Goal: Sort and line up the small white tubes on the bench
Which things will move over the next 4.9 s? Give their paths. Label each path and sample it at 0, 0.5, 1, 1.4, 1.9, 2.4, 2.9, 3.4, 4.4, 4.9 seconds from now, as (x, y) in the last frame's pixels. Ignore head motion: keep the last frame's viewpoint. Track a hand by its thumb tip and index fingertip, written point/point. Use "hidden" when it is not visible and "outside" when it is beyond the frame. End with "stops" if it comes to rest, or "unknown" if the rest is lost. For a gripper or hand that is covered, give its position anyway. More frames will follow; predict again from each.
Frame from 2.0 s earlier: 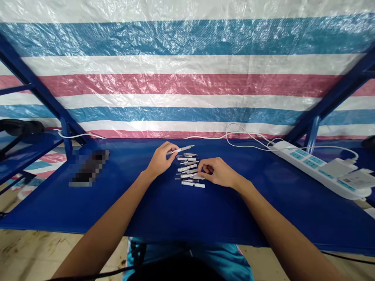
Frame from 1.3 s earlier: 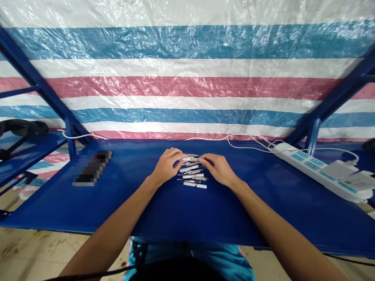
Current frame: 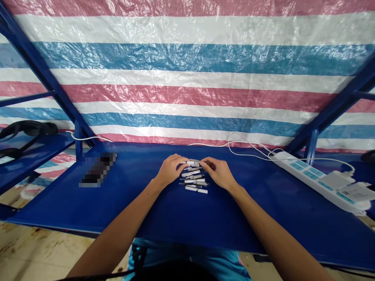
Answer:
right hand: (199, 163)/(198, 166) (199, 162)/(202, 170) (200, 165)/(201, 170) (200, 165)/(202, 175) (200, 167)/(201, 177) (199, 167)/(201, 177) (197, 168)/(202, 178) (199, 171)/(198, 176) (201, 166)/(200, 173) (200, 169)/(201, 169)

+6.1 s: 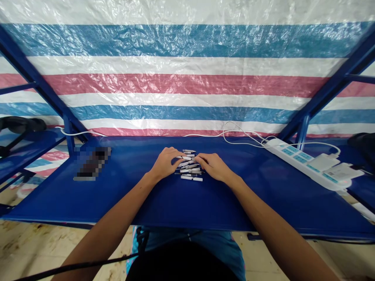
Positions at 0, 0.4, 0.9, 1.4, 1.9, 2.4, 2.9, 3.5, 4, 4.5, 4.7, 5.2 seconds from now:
white pen with grey tip: (185, 158) (185, 158) (183, 151) (180, 147) (180, 148) (179, 147) (178, 147) (178, 147) (177, 147) (181, 152) stops
pile of small white tubes: (190, 167) (190, 167) (190, 167) (188, 165) (188, 164) (188, 162) (188, 160) stops
left hand: (185, 158)/(187, 157) (185, 158)/(186, 157) (179, 152)/(181, 152) (174, 149)/(177, 148) (175, 150)/(177, 149) (174, 149)/(177, 149) (173, 149)/(176, 148) (173, 149)/(176, 149) (172, 148)/(175, 148) (178, 153)/(181, 152) (181, 155)/(183, 154) (181, 155)/(183, 154)
right hand: (194, 157)/(197, 167) (193, 161)/(194, 161) (196, 154)/(199, 154) (188, 183)/(182, 154) (186, 178)/(182, 155) (187, 173)/(184, 152) (186, 169)/(185, 151) (186, 168)/(186, 149) (188, 163)/(190, 147) (197, 149)/(195, 152) (196, 151)/(199, 163) (194, 157)/(196, 158)

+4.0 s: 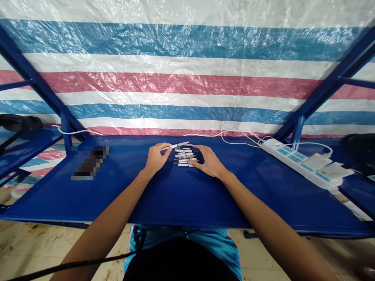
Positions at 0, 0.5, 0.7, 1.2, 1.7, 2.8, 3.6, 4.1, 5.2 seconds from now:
white pen with grey tip: (176, 146) (180, 152) (181, 153) stops
left hand: (171, 147)/(173, 147) (177, 152)/(180, 151) (179, 154)/(182, 153) stops
right hand: (186, 162)/(188, 146) (195, 148)/(193, 151) (194, 150)/(197, 162) (193, 156)/(194, 157) (193, 154)/(195, 160) (193, 155)/(196, 162) (193, 156)/(193, 162) (192, 160)/(194, 159) (194, 155)/(197, 165)

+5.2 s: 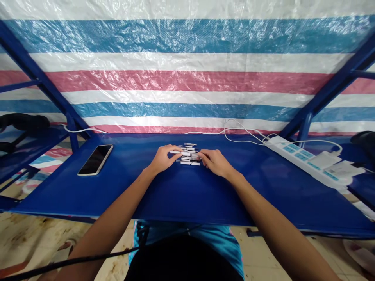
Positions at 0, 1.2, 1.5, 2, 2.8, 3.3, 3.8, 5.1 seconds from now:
white pen with grey tip: (183, 152) (183, 153) (183, 153) (183, 153) (183, 154) (183, 155) (183, 155) (180, 161)
left hand: (183, 153)/(184, 153) (182, 153)/(183, 153) (182, 154)/(184, 154) (183, 153)/(184, 154) (182, 153)/(183, 154) (182, 155)/(184, 155) (181, 156)/(183, 156) (182, 163)/(183, 163)
right hand: (196, 153)/(199, 163) (194, 158)/(195, 157) (194, 155)/(198, 163) (195, 154)/(198, 163) (194, 155)/(198, 163) (193, 157)/(195, 163) (195, 162)/(199, 161) (205, 169)/(206, 171)

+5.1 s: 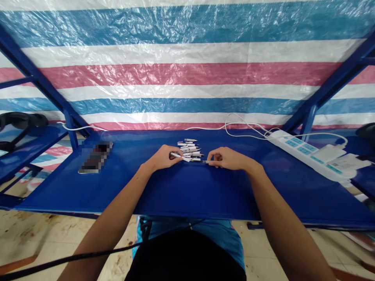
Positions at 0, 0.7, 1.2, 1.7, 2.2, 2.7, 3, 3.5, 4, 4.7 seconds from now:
white pen with grey tip: (180, 157) (181, 158) (180, 157) (181, 158) (179, 156) (176, 152) (180, 155) (180, 158) (178, 158) (183, 165)
thin dark pen refill: (204, 162) (199, 162) (200, 164) (202, 164) (202, 164) (202, 164) (202, 164) (201, 164) (202, 156) (196, 159)
left hand: (182, 159)/(183, 159) (183, 159)/(184, 160) (181, 158)/(182, 160) (182, 160)/(184, 160) (180, 156)/(181, 158) (178, 152)/(177, 155) (182, 156)/(182, 159) (182, 160)/(181, 162) (181, 160)/(180, 161) (187, 168)/(189, 168)
right hand: (206, 164)/(207, 167) (201, 164)/(202, 167) (207, 164)/(208, 168) (210, 165)/(209, 169) (210, 164)/(210, 169) (209, 164)/(210, 168) (210, 163)/(211, 169) (210, 164)/(210, 169) (202, 160)/(205, 164) (193, 162)/(198, 166)

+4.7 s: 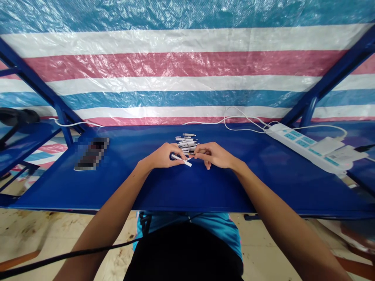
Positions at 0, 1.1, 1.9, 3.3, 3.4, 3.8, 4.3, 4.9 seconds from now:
left hand: (185, 163)/(187, 163) (186, 157)/(188, 156) (185, 164)/(175, 161) (190, 162)/(177, 157) (188, 161)/(176, 156) (189, 161)/(177, 156) (189, 155)/(185, 154) (182, 150)/(180, 153)
right hand: (192, 157)/(197, 161) (198, 152)/(200, 157) (204, 149)/(208, 154) (204, 152)/(207, 156) (204, 152)/(206, 156) (201, 155)/(203, 159) (197, 158)/(196, 160) (197, 156)/(197, 157)

